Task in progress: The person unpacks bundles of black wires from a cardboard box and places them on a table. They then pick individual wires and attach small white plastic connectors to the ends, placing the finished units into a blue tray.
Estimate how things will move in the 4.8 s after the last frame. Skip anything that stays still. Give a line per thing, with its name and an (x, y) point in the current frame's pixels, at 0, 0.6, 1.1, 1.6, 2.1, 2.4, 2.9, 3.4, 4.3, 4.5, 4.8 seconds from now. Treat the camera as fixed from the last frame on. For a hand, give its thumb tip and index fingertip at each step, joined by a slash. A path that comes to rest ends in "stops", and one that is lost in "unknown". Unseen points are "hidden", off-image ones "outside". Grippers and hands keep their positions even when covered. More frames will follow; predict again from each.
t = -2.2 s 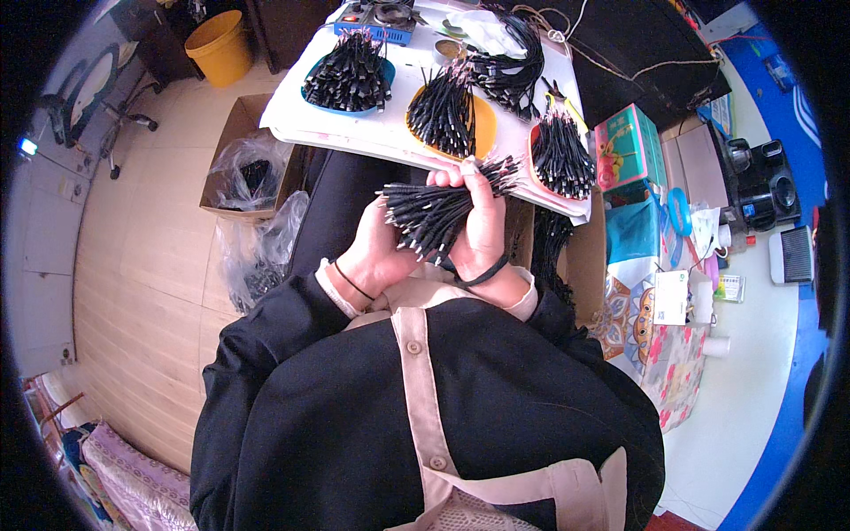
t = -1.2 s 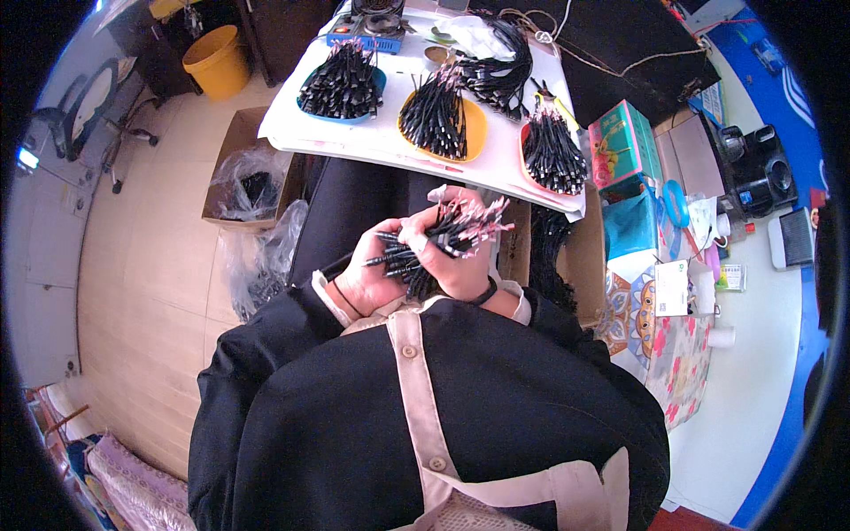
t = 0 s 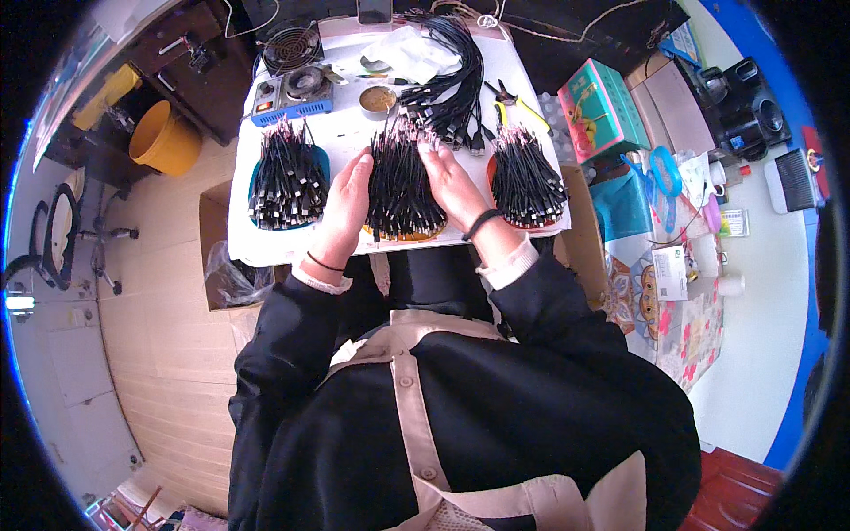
bundle of short black cables: (402, 183) (395, 184) (395, 185) (404, 185) (402, 179) (412, 161) (413, 186) (410, 191) (428, 188) (415, 174) (414, 187)
left hand: (366, 159)/(369, 149) (382, 197)/(362, 171) (405, 247)/(374, 174) (389, 208)/(368, 159) (365, 169)/(360, 147) (411, 181)/(384, 147) (395, 176)/(371, 146) (350, 176)/(347, 152) (410, 163)/(372, 133) (412, 165)/(385, 135) (384, 164)/(365, 137)
right hand: (421, 148)/(422, 143) (421, 179)/(426, 165) (430, 198)/(436, 167) (439, 190)/(445, 161) (438, 184)/(439, 156) (416, 198)/(435, 161) (455, 182)/(452, 157) (483, 176)/(458, 164) (470, 184)/(459, 155) (437, 191)/(445, 159) (454, 193)/(456, 162)

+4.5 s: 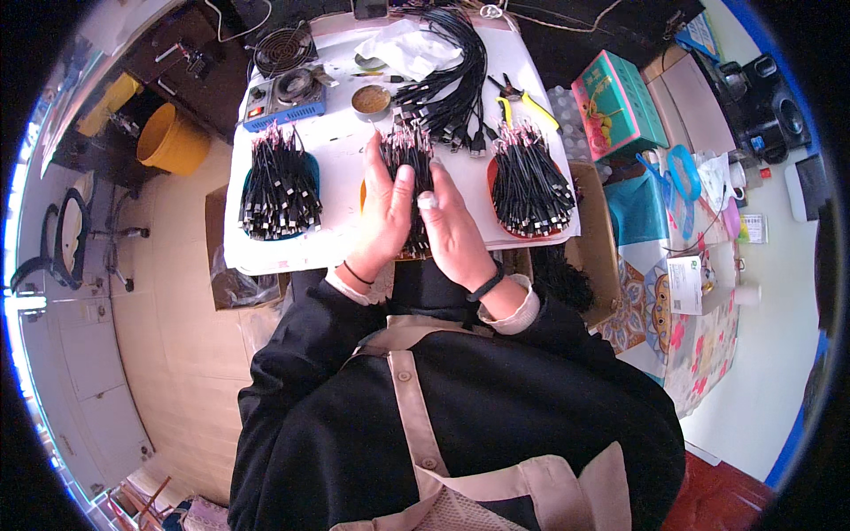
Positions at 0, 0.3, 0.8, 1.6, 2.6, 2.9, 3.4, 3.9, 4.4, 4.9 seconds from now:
bundle of short black cables: (409, 179) (409, 194) (394, 213) stops
short black cable: hidden hidden hidden (275, 152) (259, 171) (257, 164) (254, 166) (253, 188) (233, 258) (255, 256)
left hand: (404, 171)/(376, 138) (374, 171)/(356, 141) (367, 182)/(355, 150) (275, 147)/(259, 154) (257, 175)/(259, 170) (256, 174)/(259, 169) (248, 173)/(255, 169) (237, 170)/(254, 154) (213, 230)/(222, 225) (236, 227)/(246, 224)
right hand: (429, 200)/(441, 163) (448, 201)/(452, 166) (473, 190)/(468, 162) (460, 194)/(454, 190) (281, 155)/(293, 140) (280, 155)/(294, 137) (267, 150)/(287, 145) (254, 178)/(264, 175) (318, 131)/(329, 140) (300, 186)/(321, 191)

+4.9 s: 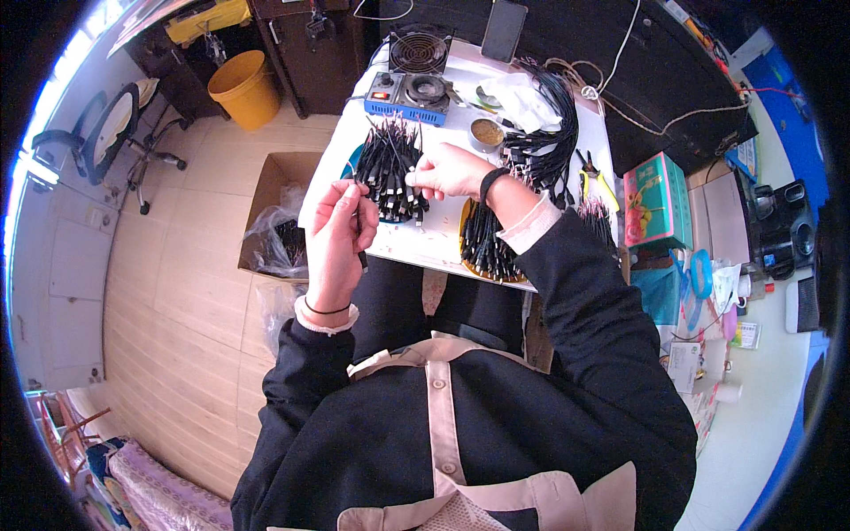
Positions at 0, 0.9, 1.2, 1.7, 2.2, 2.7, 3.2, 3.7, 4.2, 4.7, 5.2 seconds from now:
short black cable: (359, 223) (437, 246) (466, 259) (455, 271) (455, 264) (500, 273) (519, 280) (525, 292) (509, 304) (480, 280) (469, 280)
short black cable: hidden hidden hidden (530, 225) (520, 244) (498, 300) hidden hidden hidden hidden hidden
left hand: (351, 188)/(362, 190) (434, 233)/(447, 235) (458, 247)/(471, 247) (449, 254)/(459, 252) (456, 240)/(467, 243) (498, 249)/(508, 251) (518, 277)/(523, 273) (518, 290)/(526, 285) (503, 302)/(512, 310) (476, 277)/(487, 284) (465, 272)/(478, 279)
right hand: (405, 180)/(420, 192) (453, 222)/(449, 215) (487, 236)/(482, 233) (536, 221)/(547, 225) (524, 244)/(533, 249) (503, 313)/(515, 305) (536, 278)/(538, 267) (544, 288)/(542, 272) (530, 283)/(521, 276) (532, 223)/(540, 223) (529, 216)/(531, 221)

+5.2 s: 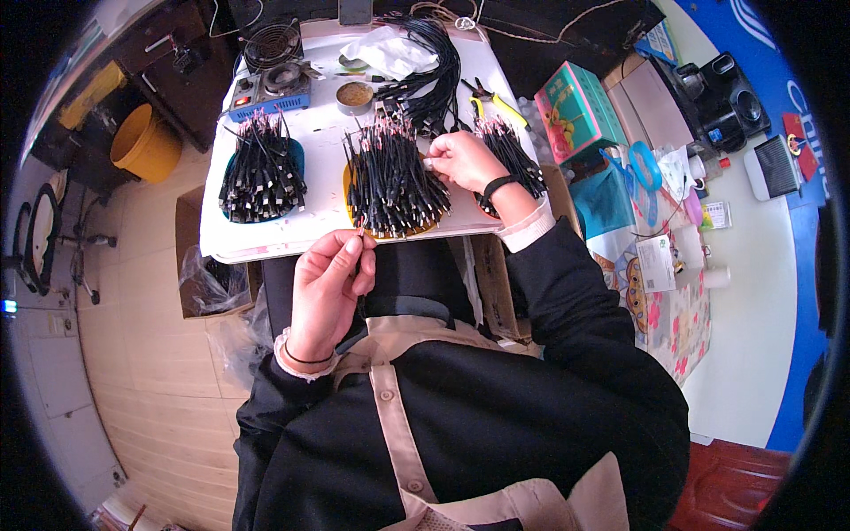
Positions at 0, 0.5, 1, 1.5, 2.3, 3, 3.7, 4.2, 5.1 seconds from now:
short black cable: (360, 247) (369, 249) (383, 246) (385, 228) (408, 221) (425, 245) (363, 222) (351, 209) (272, 250)
short black cable: hidden hidden (504, 152) (531, 141) (426, 220) hidden hidden hidden hidden
long black USB cable: hidden hidden hidden hidden hidden hidden (450, 85) (465, 38) (291, 224)
left hand: (352, 240)/(369, 243) (360, 241)/(377, 244) (374, 238)/(390, 239) (381, 223)/(396, 217) (405, 221)/(418, 220) (419, 246)/(435, 249) (361, 227)/(373, 227) (347, 215)/(363, 216) (269, 263)/(289, 265)
right hand: (427, 162)/(431, 166) (433, 163)/(436, 165) (508, 148)/(515, 152) (530, 142)/(538, 142) (436, 212)/(435, 195) (442, 229)/(430, 223) (446, 70)/(460, 74) (468, 12)/(475, 23) (341, 211)/(327, 197)

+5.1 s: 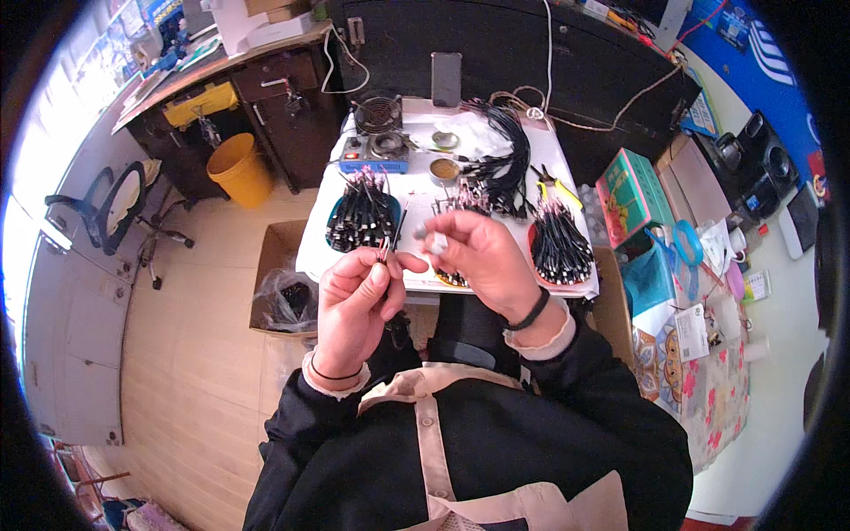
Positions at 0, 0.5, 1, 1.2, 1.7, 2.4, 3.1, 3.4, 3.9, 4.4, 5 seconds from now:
short black cable: (384, 258) (412, 263) (444, 279) (452, 288) (454, 290) (447, 300) (459, 306) (456, 309) (459, 312) (459, 317) (444, 333)
long black USB cable: (398, 246) (421, 284) hidden hidden hidden hidden hidden hidden hidden hidden hidden
left hand: (379, 266)/(393, 270) (410, 263)/(427, 256) (438, 287)/(453, 283) (445, 292)/(457, 289) (448, 294)/(462, 293) (442, 305)/(451, 309) (451, 317)/(453, 309) (452, 319)/(453, 314) (454, 321)/(456, 315) (452, 323)/(454, 317) (445, 335)/(450, 334)
right hand: (434, 245)/(424, 236) (455, 251)/(454, 244) (464, 270)/(452, 260) (468, 275)/(457, 264) (463, 278)/(446, 264) (474, 259)/(486, 266) (473, 302)/(474, 303) (477, 311)/(479, 291) (472, 310)/(467, 306) (469, 312)/(468, 306) (493, 301)/(492, 294)

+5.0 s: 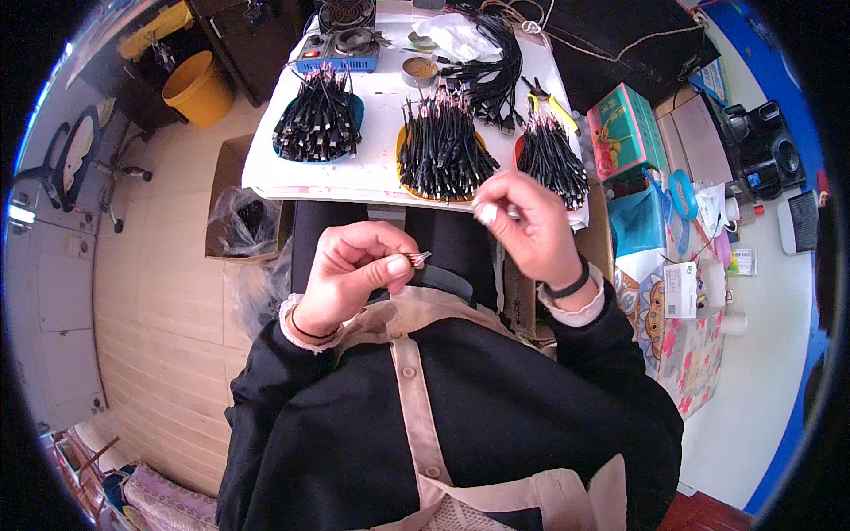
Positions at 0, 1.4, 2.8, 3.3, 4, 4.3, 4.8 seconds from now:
short black cable: (409, 260) (428, 264) (438, 241) (431, 56) (414, 73) (376, 42) (338, 47)
long black USB cable: hidden hidden hidden (346, 175) (332, 196) (344, 181) (332, 205)
left hand: (410, 263)/(417, 261) (420, 265)/(429, 259) (433, 242)/(444, 233) (429, 57)/(424, 54) (409, 73)/(404, 71) (376, 45)/(372, 42) (336, 47)/(334, 46)
right hand: (474, 222)/(473, 212) (447, 269)/(443, 251) (464, 239)/(461, 224) (426, 278)/(418, 274) (431, 260)/(427, 257) (427, 264)/(426, 262) (422, 267)/(421, 266)

